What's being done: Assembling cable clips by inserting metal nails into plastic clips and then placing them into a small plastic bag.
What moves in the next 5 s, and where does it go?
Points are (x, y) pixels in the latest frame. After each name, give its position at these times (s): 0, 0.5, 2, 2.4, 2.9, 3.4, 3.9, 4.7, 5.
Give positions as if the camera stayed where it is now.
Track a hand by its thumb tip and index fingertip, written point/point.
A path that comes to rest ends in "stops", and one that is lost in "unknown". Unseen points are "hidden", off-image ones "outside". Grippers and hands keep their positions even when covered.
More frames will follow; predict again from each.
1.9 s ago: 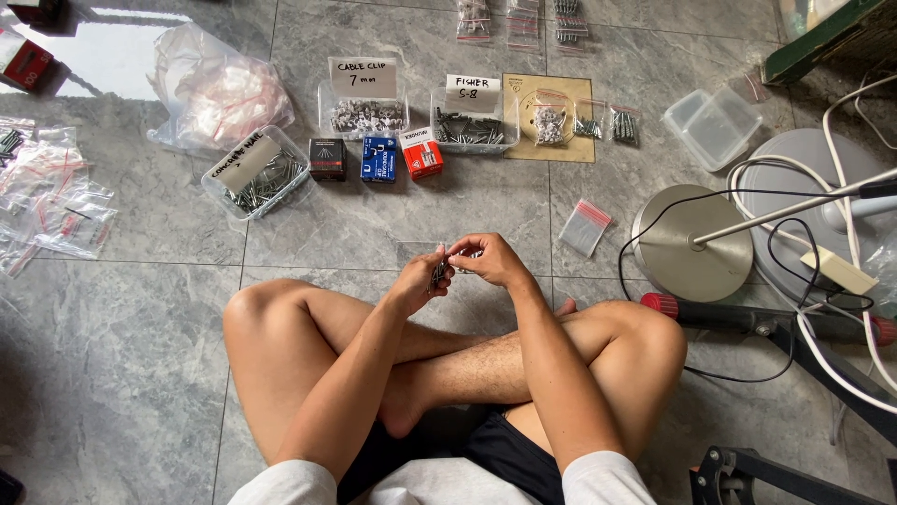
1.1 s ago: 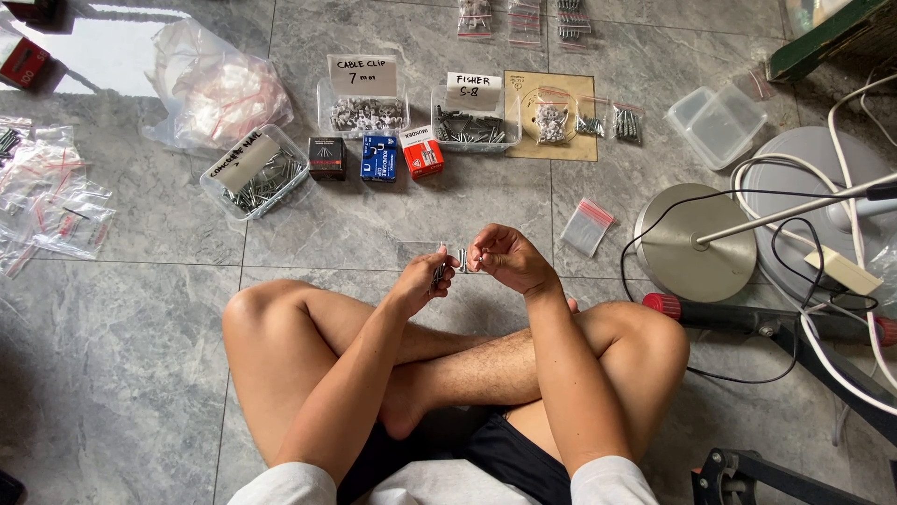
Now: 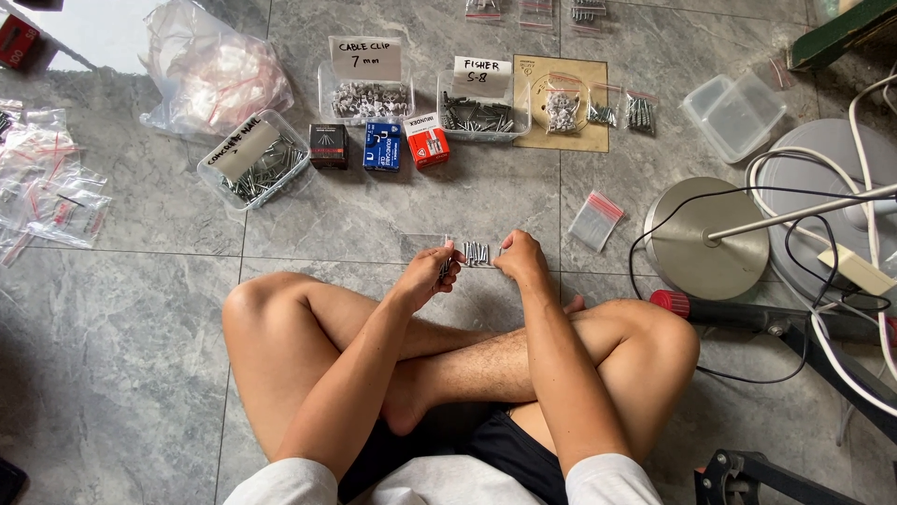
single metal nail: hidden hidden hidden hidden hidden hidden hidden (455, 247) (478, 245)
left hand: (450, 239)/(463, 258) (450, 239)/(463, 257) (447, 237)/(461, 256) (447, 237)/(461, 256) (447, 237)/(461, 256) (447, 237)/(461, 256) (443, 233)/(461, 254) (435, 228)/(460, 258) (436, 228)/(464, 258)
right hand: (496, 264)/(502, 252) (497, 258)/(497, 255) (493, 273)/(494, 257) (481, 270)/(494, 254) (480, 267)/(493, 253) (481, 267)/(493, 254) (471, 254)/(481, 238) (459, 244)/(460, 230) (488, 235)/(485, 226)

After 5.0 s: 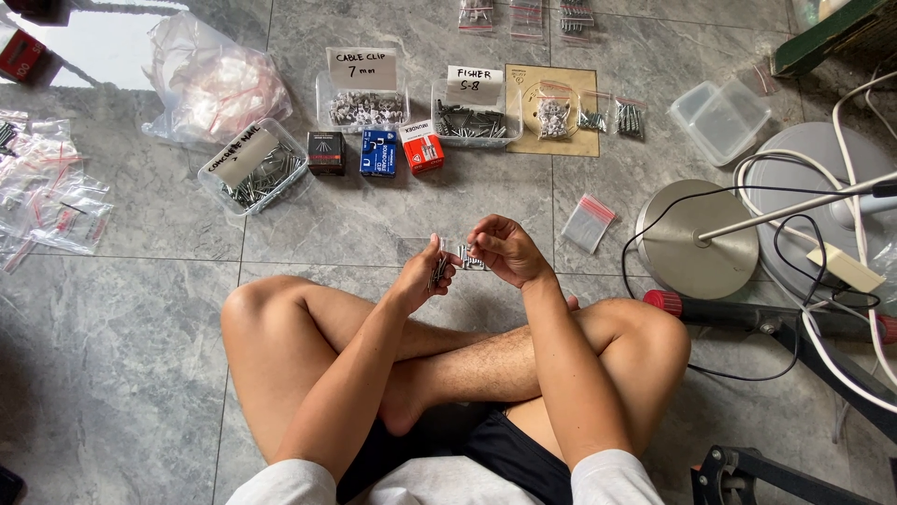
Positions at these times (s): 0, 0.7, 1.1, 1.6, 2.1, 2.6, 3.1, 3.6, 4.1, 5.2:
bunch of metal nails: (439, 269) (439, 267) (440, 269) (440, 270) (439, 268) (434, 265) (431, 273) (434, 289) (429, 289) (432, 280)
single metal nail: (472, 245) (493, 240) (490, 248) (487, 256) (488, 254) hidden hidden hidden hidden hidden
single metal nail: hidden hidden hidden hidden hidden hidden (441, 264) (447, 282) (478, 260) (496, 261)
left hand: (431, 230)/(459, 260) (431, 230)/(459, 259) (433, 229)/(461, 259) (434, 229)/(462, 260) (433, 230)/(460, 260) (423, 226)/(452, 252) (425, 232)/(444, 263) (432, 248)/(449, 277) (438, 255)/(452, 278) (440, 245)/(454, 264)
right hand: (481, 236)/(479, 227) (499, 240)/(502, 233) (490, 254)/(491, 248) (496, 260)/(489, 257) (495, 258)/(488, 249) (472, 243)/(474, 232) (446, 267)/(442, 261) (455, 286)/(454, 283) (485, 262)/(488, 255) (502, 265)/(498, 262)

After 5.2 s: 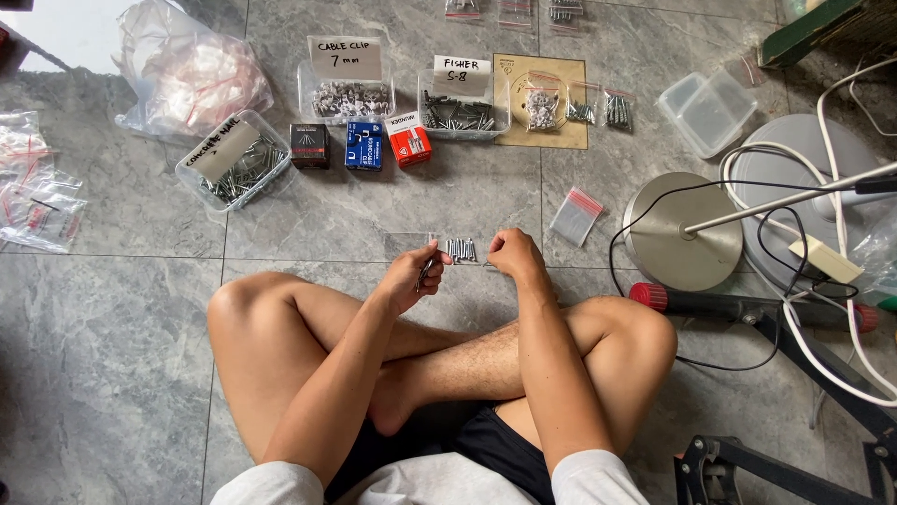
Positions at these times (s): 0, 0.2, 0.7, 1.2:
right hand: (494, 258)/(490, 255) (493, 253)/(488, 249) (487, 253)/(486, 244) (459, 245)/(461, 235)

